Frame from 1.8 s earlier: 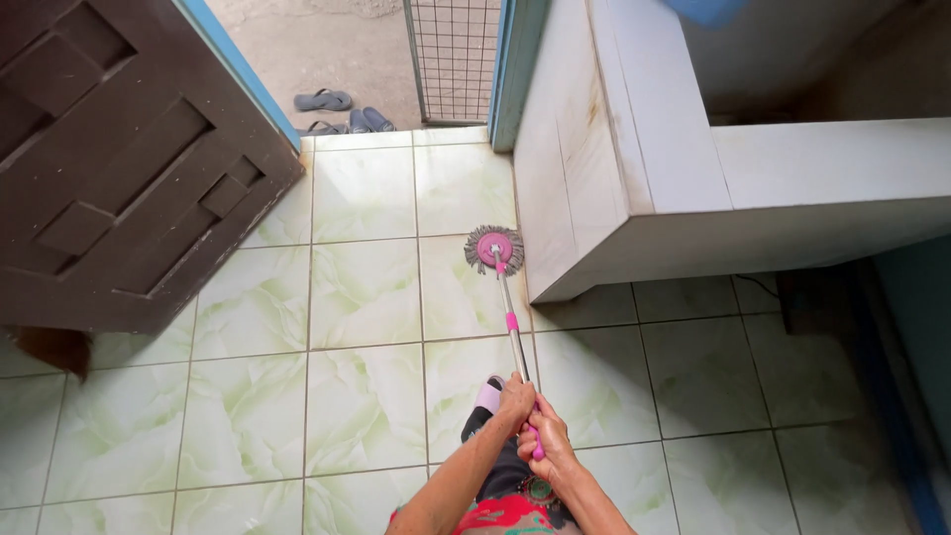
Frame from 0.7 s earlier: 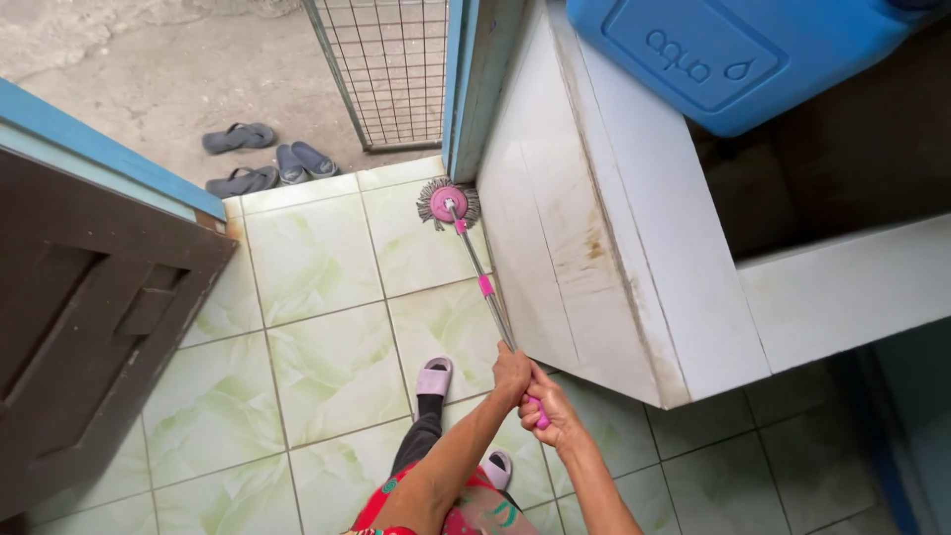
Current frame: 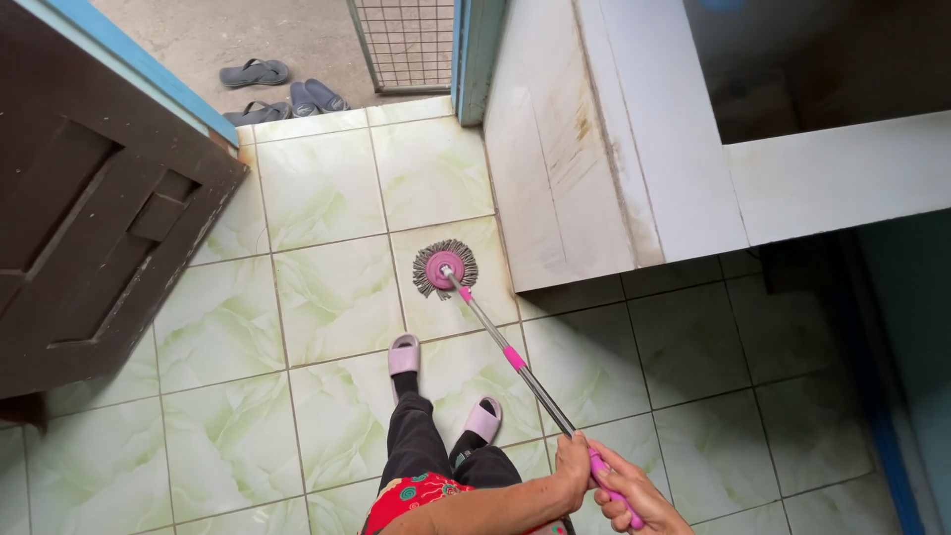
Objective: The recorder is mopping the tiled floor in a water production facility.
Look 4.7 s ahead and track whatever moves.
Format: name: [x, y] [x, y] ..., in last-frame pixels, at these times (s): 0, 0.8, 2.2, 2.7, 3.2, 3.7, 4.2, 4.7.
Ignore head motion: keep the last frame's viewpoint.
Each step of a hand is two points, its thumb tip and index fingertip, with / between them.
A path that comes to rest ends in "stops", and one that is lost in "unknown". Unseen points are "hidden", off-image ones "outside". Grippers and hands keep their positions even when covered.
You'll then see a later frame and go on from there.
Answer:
pink spin mop with metal handle: [513, 357] [412, 188] [413, 163] [295, 214] [342, 297] [411, 370] [412, 295] [529, 420]
left hand: [575, 428]/[580, 441] [453, 242]/[455, 251] [433, 231]/[431, 227] [342, 268]/[344, 270] [396, 352]/[393, 348] [450, 448]/[432, 432] [451, 360]/[448, 354] [591, 501]/[592, 505]
right hand: [595, 462]/[585, 443] [446, 247]/[439, 251] [423, 235]/[422, 225] [342, 275]/[337, 266] [396, 367]/[389, 356] [456, 466]/[452, 450] [461, 375]/[459, 364] [617, 532]/[602, 510]

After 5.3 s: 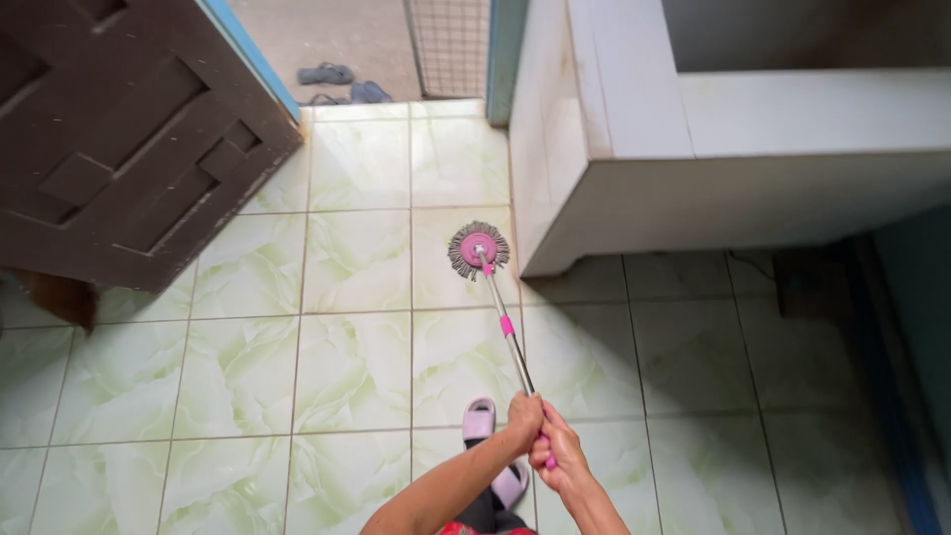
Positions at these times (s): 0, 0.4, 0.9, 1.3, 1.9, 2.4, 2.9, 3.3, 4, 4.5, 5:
pink spin mop with metal handle: [507, 325] [519, 318] [545, 494] [485, 439] [442, 466] [456, 503] [338, 383] [333, 379] [537, 503] [585, 399] [638, 512]
left hand: [535, 395]/[533, 403] [542, 379]/[530, 362] outside [557, 493]/[560, 499] [518, 515]/[506, 502] outside [403, 413]/[388, 410] [397, 430]/[380, 415] outside [569, 483]/[561, 454] outside
right hand: [540, 417]/[538, 397] [547, 404]/[541, 381] outside [569, 530]/[554, 504] outside/[511, 531] outside [394, 453]/[385, 432] [394, 459]/[393, 441] outside [569, 518]/[570, 497] outside

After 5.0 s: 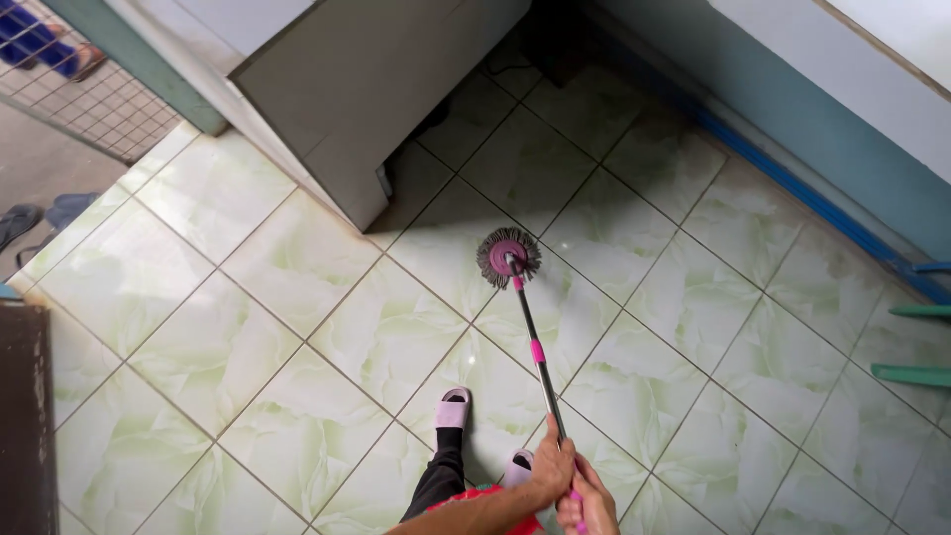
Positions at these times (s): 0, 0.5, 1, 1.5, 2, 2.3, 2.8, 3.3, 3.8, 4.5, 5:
pink spin mop with metal handle: [538, 351] [513, 270] [530, 239] [574, 108] [530, 118] [517, 74] [539, 135] [591, 232] [663, 133] [643, 216] [582, 296]
left hand: [566, 435]/[546, 410] [513, 336]/[511, 335] [524, 299]/[526, 311] [573, 183]/[580, 192] [542, 183]/[547, 195] [525, 134]/[519, 138] [545, 207]/[536, 202] [577, 299]/[568, 293] [636, 194]/[635, 198] [598, 271]/[593, 264] [543, 353]/[543, 346]
right hand: [573, 465]/[568, 449] [507, 336]/[502, 338] [528, 310]/[522, 308] [579, 176]/[581, 172] [552, 177]/[556, 174] [532, 125]/[535, 123] [554, 204]/[555, 200] [584, 304]/[584, 300] [645, 178]/[646, 176] [598, 269]/[600, 264] [539, 361]/[541, 352]

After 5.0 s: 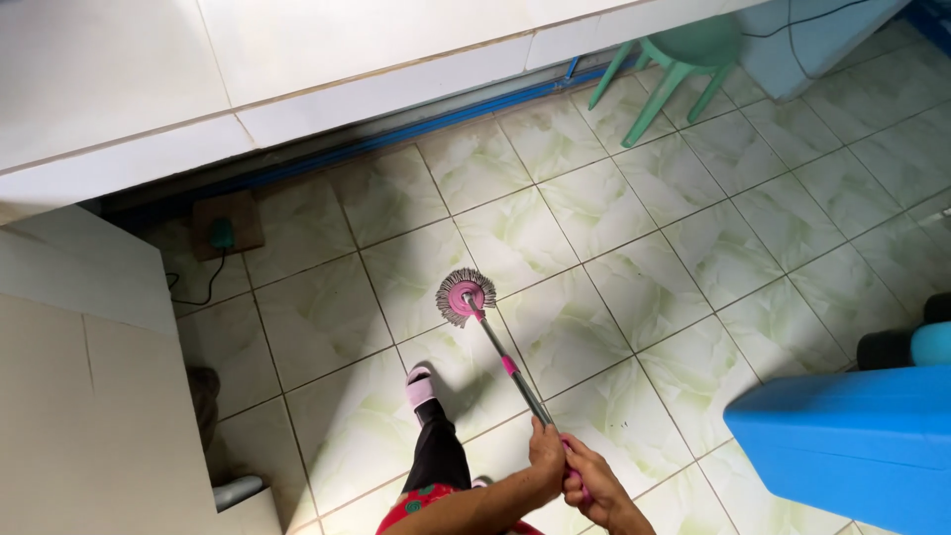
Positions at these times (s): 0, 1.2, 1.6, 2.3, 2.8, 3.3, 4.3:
pink spin mop with metal handle: [508, 366] [489, 152] [578, 268] [591, 198] [589, 95] [646, 195] [664, 125]
left hand: [549, 427]/[536, 416] [511, 205]/[500, 204] [599, 332]/[588, 326] [611, 252]/[604, 257] [614, 137]/[604, 142] [685, 250]/[665, 251] [697, 165]/[686, 168]
right hand: [566, 446]/[553, 435] [525, 199]/[521, 195] [619, 341]/[613, 333] [631, 247]/[622, 244] [617, 140]/[612, 137] [691, 257]/[680, 251] [701, 172]/[691, 167]

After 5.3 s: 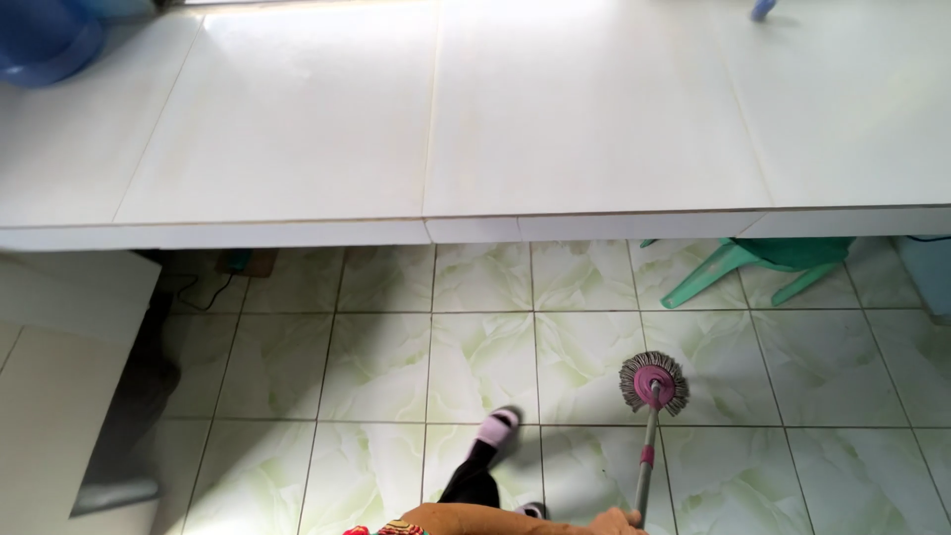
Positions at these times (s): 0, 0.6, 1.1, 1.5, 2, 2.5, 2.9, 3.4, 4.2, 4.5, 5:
pink spin mop with metal handle: [648, 455] [576, 448] [578, 493] [653, 489] [788, 485] [844, 464] [900, 421] outside outside outside outside
left hand: [648, 531]/[644, 531] [517, 498]/[517, 515] [514, 534]/[522, 516] [607, 520]/[606, 509] [749, 516]/[752, 520] [796, 486]/[791, 496] [844, 450]/[842, 450] outside outside outside outside
right hand: [621, 502]/[616, 486] [513, 502]/[510, 499] outside [606, 525]/[610, 516] [756, 521]/[761, 529] [816, 493]/[822, 496] [869, 450]/[882, 448] outside outside outside outside

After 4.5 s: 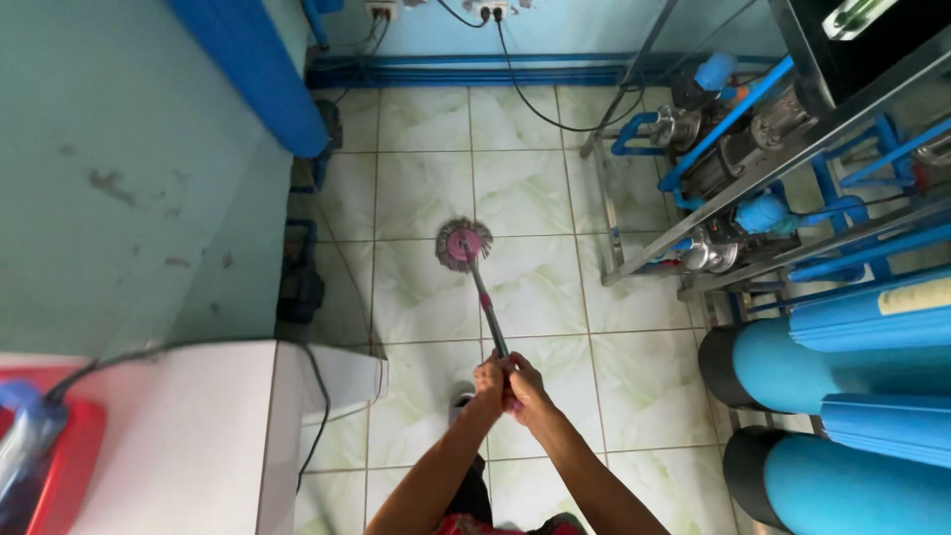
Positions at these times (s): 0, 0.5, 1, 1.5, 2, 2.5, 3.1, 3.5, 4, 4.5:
pink spin mop with metal handle: [484, 300] [509, 280] [641, 407] [637, 303] [602, 197] [587, 318] [526, 328] [495, 266] [472, 175] [473, 76]
left hand: [496, 349]/[508, 361] [536, 341]/[540, 342] [679, 510]/[662, 488] [651, 384]/[638, 371] [608, 266]/[600, 263] [625, 398]/[642, 417] [572, 382]/[587, 398] [536, 313]/[512, 321] [504, 217]/[500, 221] [506, 111]/[499, 121]
right hand: [506, 363]/[504, 353] [548, 353]/[544, 345] [695, 530]/[684, 511] [660, 389]/[651, 382] [618, 251]/[613, 252] [652, 404]/[641, 394] [586, 387]/[581, 391] [536, 316]/[534, 324] [509, 228]/[503, 236] [512, 124]/[504, 128]

